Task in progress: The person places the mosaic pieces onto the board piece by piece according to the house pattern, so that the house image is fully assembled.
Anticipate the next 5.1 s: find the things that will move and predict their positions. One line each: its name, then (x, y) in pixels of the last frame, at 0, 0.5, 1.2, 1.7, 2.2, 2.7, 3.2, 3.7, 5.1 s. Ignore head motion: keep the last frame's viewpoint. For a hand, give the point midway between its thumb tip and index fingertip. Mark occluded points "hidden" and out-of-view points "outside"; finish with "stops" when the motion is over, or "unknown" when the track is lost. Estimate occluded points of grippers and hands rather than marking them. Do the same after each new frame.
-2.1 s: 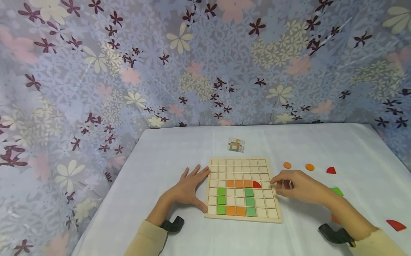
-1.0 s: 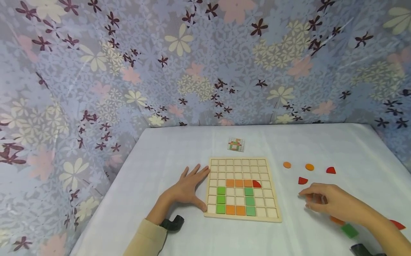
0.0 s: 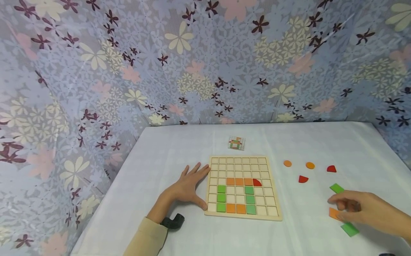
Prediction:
orange square tile: (335, 213) (328, 207) (304, 197) (286, 189) (272, 183) (256, 180) (241, 178) (234, 177) (222, 181)
right hand: (334, 207) (327, 206) (304, 196) (287, 188) (273, 183) (259, 179) (244, 177) (237, 176) (230, 178)

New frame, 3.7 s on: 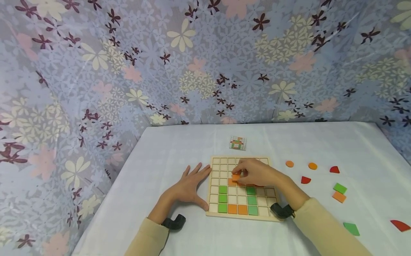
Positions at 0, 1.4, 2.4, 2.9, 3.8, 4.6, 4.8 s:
orange square tile: (236, 178) (223, 182) stops
red quarter-circle tile: (306, 180) (306, 180) (306, 180) (306, 180) (302, 181) (291, 183) (289, 181)
right hand: (238, 177) (231, 179) (265, 177) (299, 172) (304, 180) (292, 183) (291, 182)

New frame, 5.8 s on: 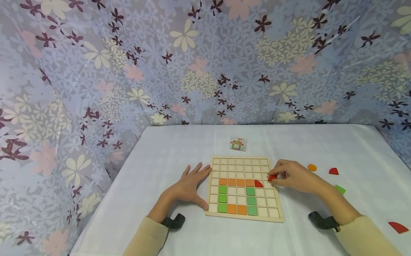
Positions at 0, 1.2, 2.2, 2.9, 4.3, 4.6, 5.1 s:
red quarter-circle tile: (272, 178) (249, 176) (231, 174) (215, 177) (215, 181) stops
right hand: (273, 179) (250, 176) (233, 175) (218, 179) (221, 178) (228, 172) (248, 170)

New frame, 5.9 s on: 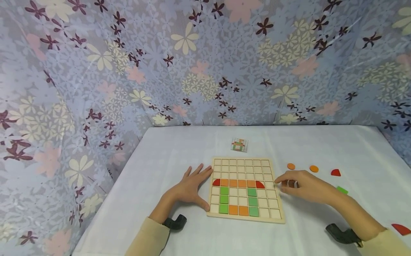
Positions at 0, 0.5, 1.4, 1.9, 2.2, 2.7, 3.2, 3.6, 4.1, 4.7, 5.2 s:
dark green square tile: (356, 234) (356, 234) (356, 234) (351, 226) (343, 216) (338, 211) (324, 201) (301, 190) (283, 182) (267, 176) (257, 176)
orange square tile: (340, 200) (340, 200) (340, 200) (339, 198) (336, 194) (332, 190) stops
right hand: (281, 185) (301, 192) (337, 209) (343, 214) (337, 208) (339, 208) (324, 200) (303, 189) (285, 181) (270, 175) (260, 175)

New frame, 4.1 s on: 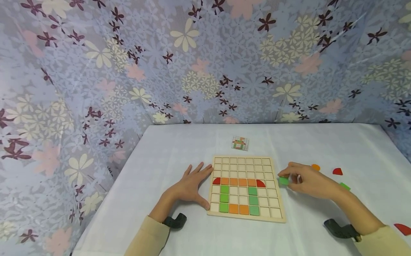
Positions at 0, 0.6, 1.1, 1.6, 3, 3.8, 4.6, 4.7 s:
dark green square tile: (284, 182) (268, 175) (258, 175) (251, 174) (242, 174) stops
right hand: (287, 180) (271, 175) (261, 174) (254, 173) (244, 173) (248, 168) (280, 170) (284, 171)

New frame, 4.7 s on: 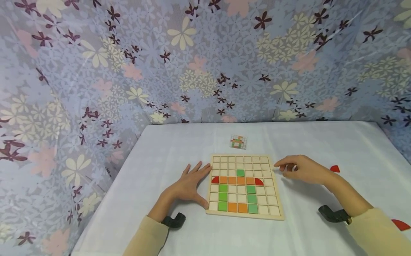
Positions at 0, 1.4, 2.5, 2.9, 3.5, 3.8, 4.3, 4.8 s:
lime green square tile: hidden (339, 184) (337, 184) (336, 184) (335, 182) (326, 180) (306, 179) (293, 178)
right hand: (282, 169) (336, 178) (338, 185) (337, 186) (336, 182) (327, 179) (308, 178) (294, 178)

